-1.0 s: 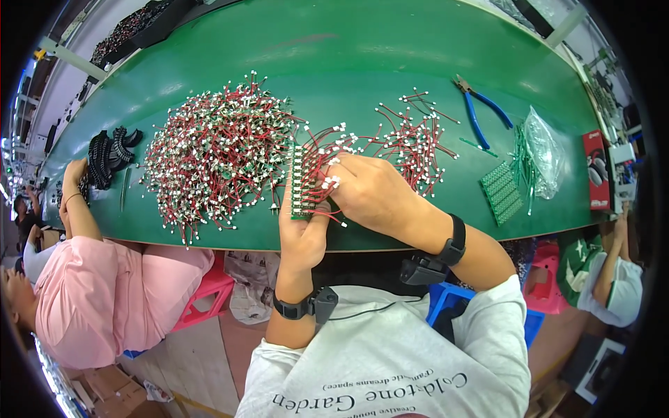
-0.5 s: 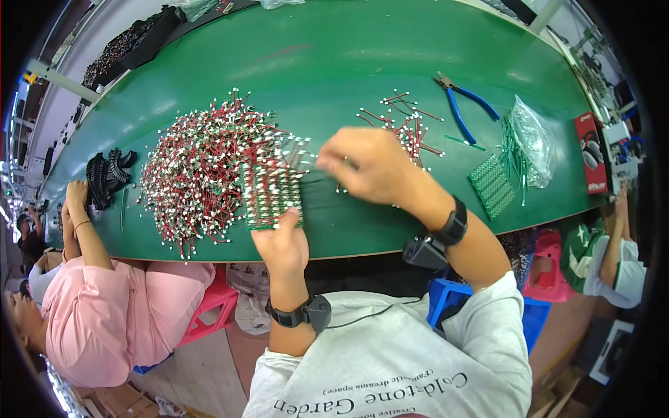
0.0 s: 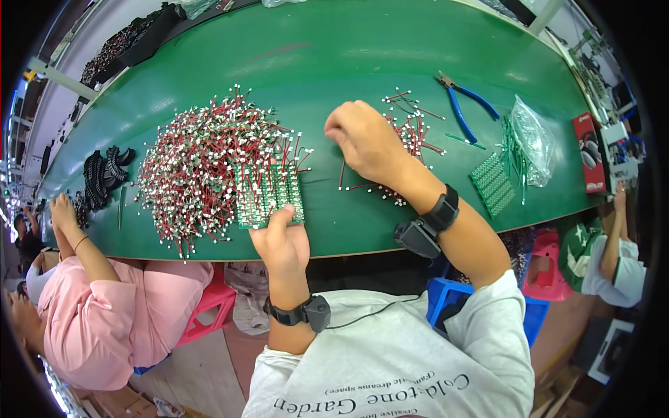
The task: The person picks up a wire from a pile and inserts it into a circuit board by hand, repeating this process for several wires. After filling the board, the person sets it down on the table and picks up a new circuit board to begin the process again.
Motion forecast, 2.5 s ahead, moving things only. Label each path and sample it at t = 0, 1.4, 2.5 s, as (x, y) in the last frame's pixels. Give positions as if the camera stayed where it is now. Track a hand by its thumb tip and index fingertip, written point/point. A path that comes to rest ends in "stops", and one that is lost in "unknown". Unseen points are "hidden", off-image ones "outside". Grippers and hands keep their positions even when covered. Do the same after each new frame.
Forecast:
green circuit board with red wires: (269, 193) (288, 190) (266, 193)
red wire with white connectors: (342, 173) hidden (344, 197)
left hand: (292, 207)/(260, 175) (325, 208)/(317, 187) (292, 205)/(266, 177)
right hand: (334, 132)/(335, 126) (313, 206)/(314, 197) (348, 191)/(345, 188)

